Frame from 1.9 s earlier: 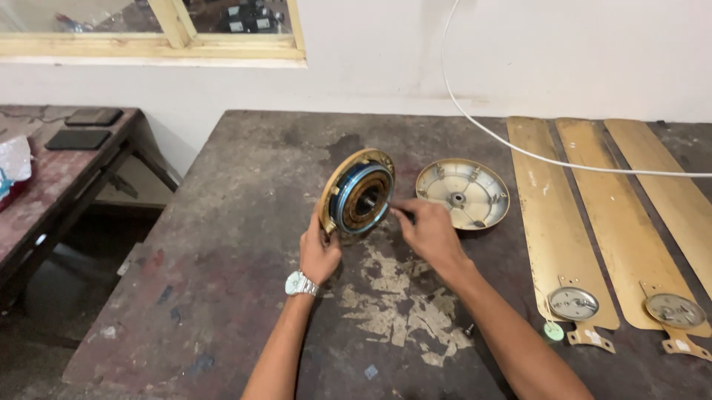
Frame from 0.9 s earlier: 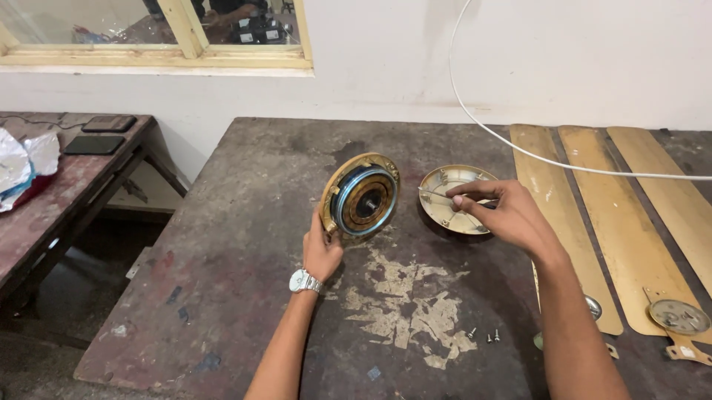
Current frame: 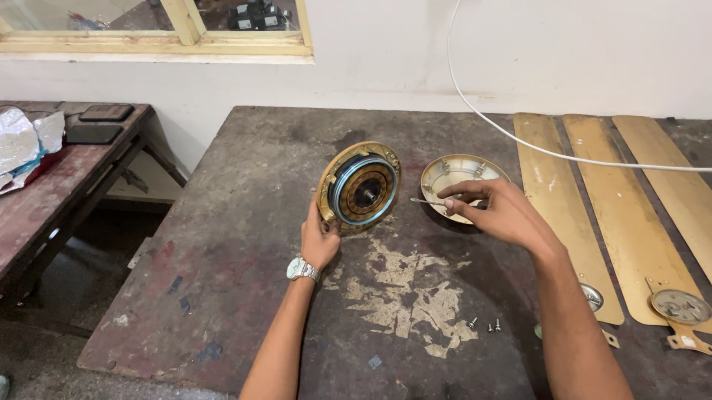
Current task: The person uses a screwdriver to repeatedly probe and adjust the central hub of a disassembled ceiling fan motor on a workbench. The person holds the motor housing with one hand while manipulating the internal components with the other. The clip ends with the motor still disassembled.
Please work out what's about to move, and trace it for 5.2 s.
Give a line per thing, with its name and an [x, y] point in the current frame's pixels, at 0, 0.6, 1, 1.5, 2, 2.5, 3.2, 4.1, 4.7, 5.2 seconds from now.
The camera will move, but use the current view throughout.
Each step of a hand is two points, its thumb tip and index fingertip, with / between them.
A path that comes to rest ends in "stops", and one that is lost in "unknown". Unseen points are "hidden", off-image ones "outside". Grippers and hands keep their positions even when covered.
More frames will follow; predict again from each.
black-handled screwdriver: [452, 204] [449, 213] [447, 211] [440, 205] [438, 208] [432, 213] [406, 216] stops
right hand: [446, 204]/[445, 194] [445, 218]/[439, 200] [445, 222]/[432, 201] [444, 219]/[428, 202] [446, 219]/[430, 204] [433, 221]/[419, 205] [406, 222]/[398, 205] [403, 216]/[404, 201] [401, 221]/[401, 204] [402, 221]/[402, 207]

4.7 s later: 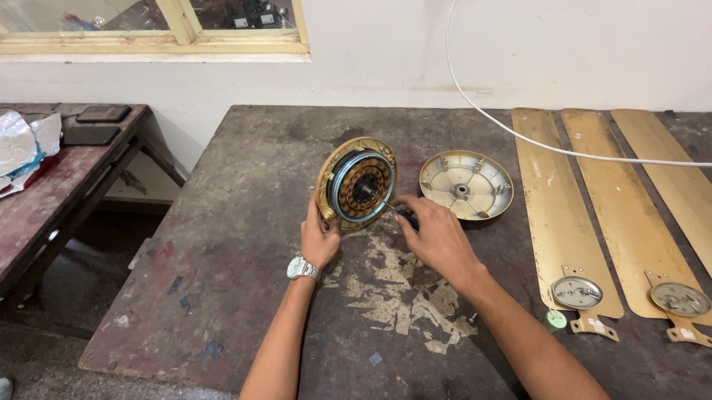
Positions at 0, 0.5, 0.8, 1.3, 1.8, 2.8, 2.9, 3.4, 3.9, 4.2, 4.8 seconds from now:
black-handled screwdriver: [402, 212] [402, 212] [402, 211] [402, 211] [402, 210] [403, 210] [403, 209] [402, 211] [409, 205] [410, 197] [405, 204]
right hand: [399, 218]/[399, 202] [400, 219]/[400, 205] [401, 220]/[399, 205] [400, 218]/[396, 204] [399, 216]/[399, 203] [401, 219]/[398, 205] [402, 217]/[399, 205] [401, 217]/[400, 204] [406, 211]/[408, 198] [406, 202]/[410, 188] [401, 208]/[399, 196]

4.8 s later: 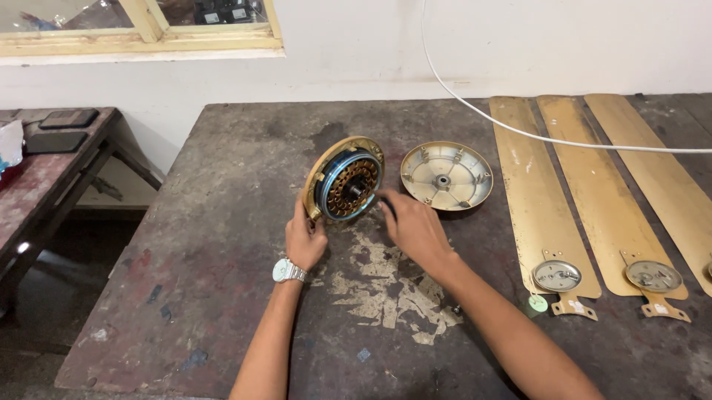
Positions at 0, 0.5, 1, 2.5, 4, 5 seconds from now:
black-handled screwdriver: [385, 201] [383, 202] [388, 212] [396, 206] stops

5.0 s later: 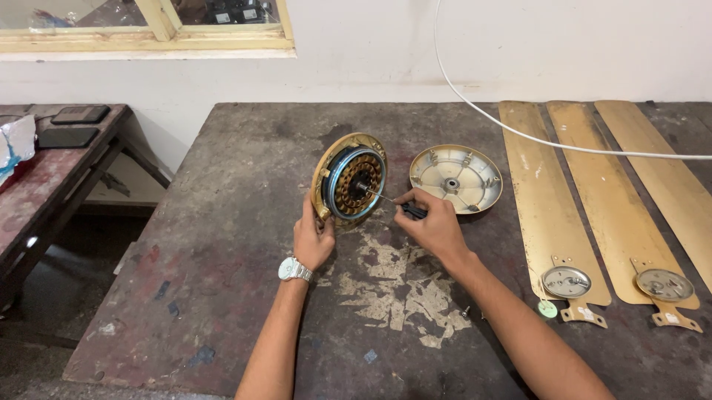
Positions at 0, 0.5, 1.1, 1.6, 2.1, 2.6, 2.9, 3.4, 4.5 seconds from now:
black-handled screwdriver: [407, 207] [408, 206] [402, 199] [391, 203] [402, 199] [403, 204] [402, 207] [411, 200] [394, 211]
right hand: [399, 212]/[398, 201] [401, 212]/[399, 202] [401, 208]/[400, 196] [388, 210]/[386, 194] [398, 199]/[392, 186] [396, 206]/[390, 191] [396, 210]/[390, 194] [404, 206]/[397, 196] [383, 211]/[380, 204]

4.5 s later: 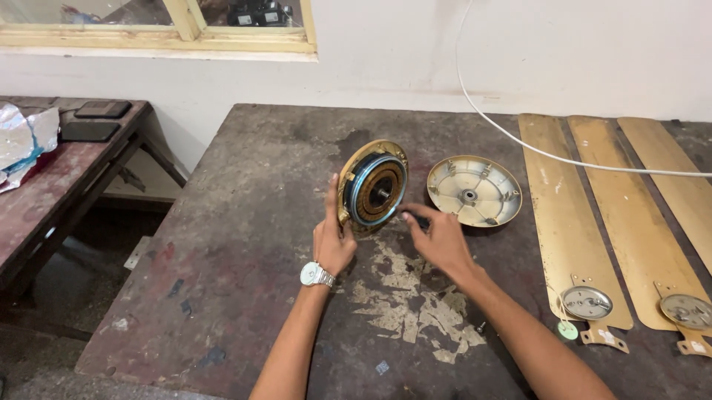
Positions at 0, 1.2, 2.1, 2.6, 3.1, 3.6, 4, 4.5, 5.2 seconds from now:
black-handled screwdriver: [415, 219] [416, 210] [429, 212] [430, 211] [429, 210] [431, 211] [428, 208] [436, 208] [434, 215]
right hand: [405, 218]/[400, 211] [405, 213]/[401, 203] [421, 211]/[420, 202] [423, 212]/[420, 204] [421, 211]/[418, 203] [422, 210]/[418, 201] [432, 216]/[435, 198] [432, 212]/[440, 202] [430, 221]/[437, 208]

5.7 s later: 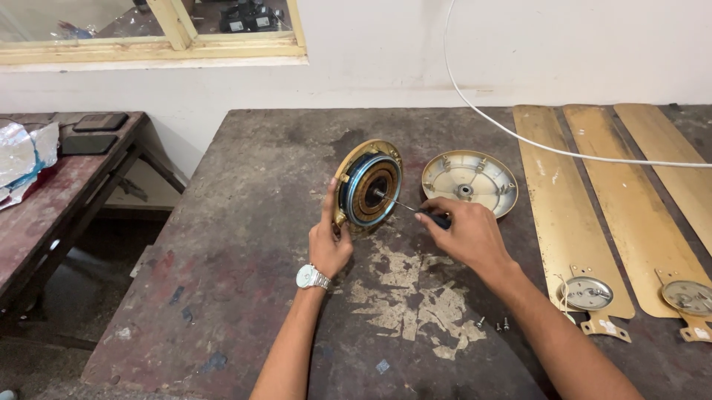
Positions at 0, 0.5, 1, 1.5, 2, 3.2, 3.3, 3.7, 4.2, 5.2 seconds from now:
right hand: [421, 220]/[425, 208] [417, 222]/[420, 206] [418, 218]/[421, 204] [417, 217]/[418, 205] [417, 213]/[417, 197] [417, 212]/[414, 201] [403, 215]/[395, 204] [414, 211]/[412, 198] [415, 215]/[414, 202] [415, 208]/[413, 197]

